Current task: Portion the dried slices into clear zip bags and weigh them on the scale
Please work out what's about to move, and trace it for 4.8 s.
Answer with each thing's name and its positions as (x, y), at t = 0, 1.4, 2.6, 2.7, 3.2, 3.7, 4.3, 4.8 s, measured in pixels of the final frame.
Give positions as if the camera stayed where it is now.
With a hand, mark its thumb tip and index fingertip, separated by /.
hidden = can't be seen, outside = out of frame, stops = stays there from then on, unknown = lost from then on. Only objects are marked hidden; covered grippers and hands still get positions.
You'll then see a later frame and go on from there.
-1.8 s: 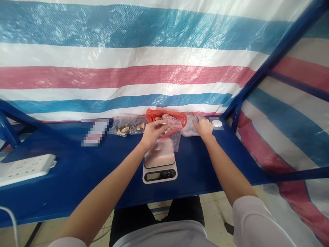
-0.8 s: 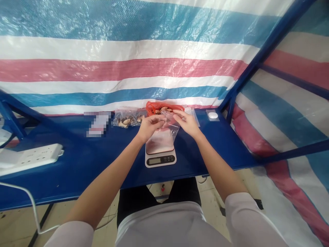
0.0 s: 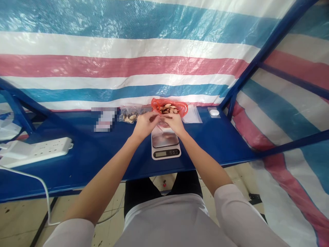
clear zip bag: (162, 129) (161, 130) (161, 130) (161, 130) (162, 130) (164, 128) (157, 122) (148, 120)
left hand: (159, 117)/(161, 118) (164, 119)/(162, 122) (166, 121)/(162, 123) (165, 120)/(162, 123) (164, 122)/(162, 123) (159, 123)/(155, 125) (164, 132)/(151, 105) (146, 124)/(144, 104)
right hand: (160, 118)/(159, 116) (160, 124)/(159, 124) (161, 126)/(159, 125) (161, 126)/(159, 125) (163, 123)/(162, 125) (168, 118)/(166, 121) (157, 116)/(157, 119) (147, 116)/(146, 118)

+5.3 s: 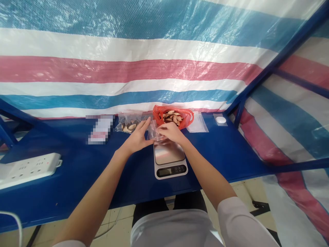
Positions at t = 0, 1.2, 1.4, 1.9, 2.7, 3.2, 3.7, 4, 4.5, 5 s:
clear zip bag: (154, 132) (161, 136) (158, 136) (150, 144) (161, 137) (159, 134) (156, 131) stops
left hand: (155, 139)/(152, 117) (165, 133)/(165, 119) (163, 128)/(164, 125) (156, 135)/(155, 129) (169, 142)/(163, 124) (169, 138)/(163, 122) (166, 132)/(159, 118) (165, 131)/(158, 119) (164, 131)/(156, 119) (162, 130)/(155, 119)
right hand: (156, 131)/(156, 134) (165, 129)/(164, 125) (167, 129)/(166, 125) (162, 134)/(161, 129) (161, 131)/(161, 127) (163, 133)/(162, 134) (168, 123)/(166, 122) (171, 122)/(168, 121) (164, 124)/(164, 124) (165, 120)/(165, 121)

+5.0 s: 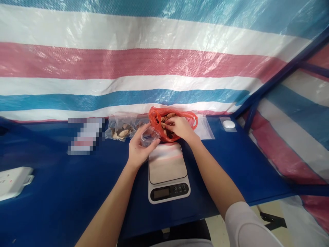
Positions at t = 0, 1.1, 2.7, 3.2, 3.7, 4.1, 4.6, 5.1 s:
clear zip bag: (150, 138) (152, 138) (156, 143) (155, 142) (152, 142) stops
handful of dried slices: hidden (172, 119) hidden hidden (152, 136) stops
left hand: (159, 139)/(151, 124) (163, 142)/(153, 123) (168, 149)/(154, 121) (166, 145)/(154, 122) (164, 143)/(151, 121) (164, 145)/(150, 121) (164, 146)/(150, 116) (160, 143)/(150, 123)
right hand: (163, 124)/(164, 126) (172, 118)/(171, 118) unknown

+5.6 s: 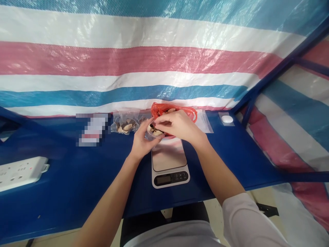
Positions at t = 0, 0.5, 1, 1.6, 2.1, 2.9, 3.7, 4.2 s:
clear zip bag: (154, 134) (152, 141) (152, 138) (155, 133) (152, 127) (151, 129) (151, 130) (155, 127)
left hand: (163, 136)/(155, 118) (162, 137)/(155, 119) (163, 136)/(154, 117) (165, 137)/(157, 117) (160, 130)/(153, 115) (159, 132)/(153, 118) (158, 132)/(153, 118) (162, 129)/(156, 115)
right hand: (159, 124)/(156, 127) (155, 132)/(152, 138) (160, 126)/(160, 128) (161, 125)/(162, 130) (171, 125)/(167, 125) stops

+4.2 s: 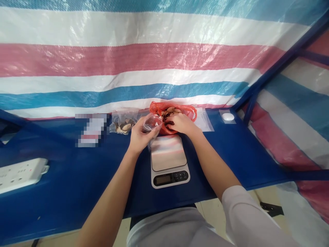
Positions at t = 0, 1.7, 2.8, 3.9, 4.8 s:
pinch of dried slices: hidden hidden hidden (168, 122) (159, 123)
left hand: (160, 129)/(154, 115) (163, 135)/(156, 119) (158, 131)/(153, 118) (159, 132)/(155, 120) (163, 135)/(159, 120)

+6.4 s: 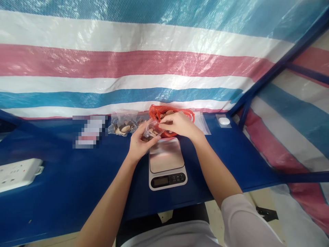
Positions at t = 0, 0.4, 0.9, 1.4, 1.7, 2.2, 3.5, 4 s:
clear zip bag: (152, 132) (152, 133) (152, 137) (164, 142) (169, 148) (171, 146) (170, 143) (170, 143)
left hand: (160, 137)/(152, 119) (160, 140)/(154, 121) (162, 139)/(159, 126) (162, 148)/(158, 130) (161, 154)/(158, 137) (163, 153)/(161, 138) (147, 148)/(147, 137) (147, 148)/(147, 137)
right hand: (160, 125)/(159, 128) (157, 126)/(156, 128) (156, 134)/(153, 132) (174, 140)/(171, 139) (185, 147)/(183, 143) (187, 141)/(185, 141) unknown

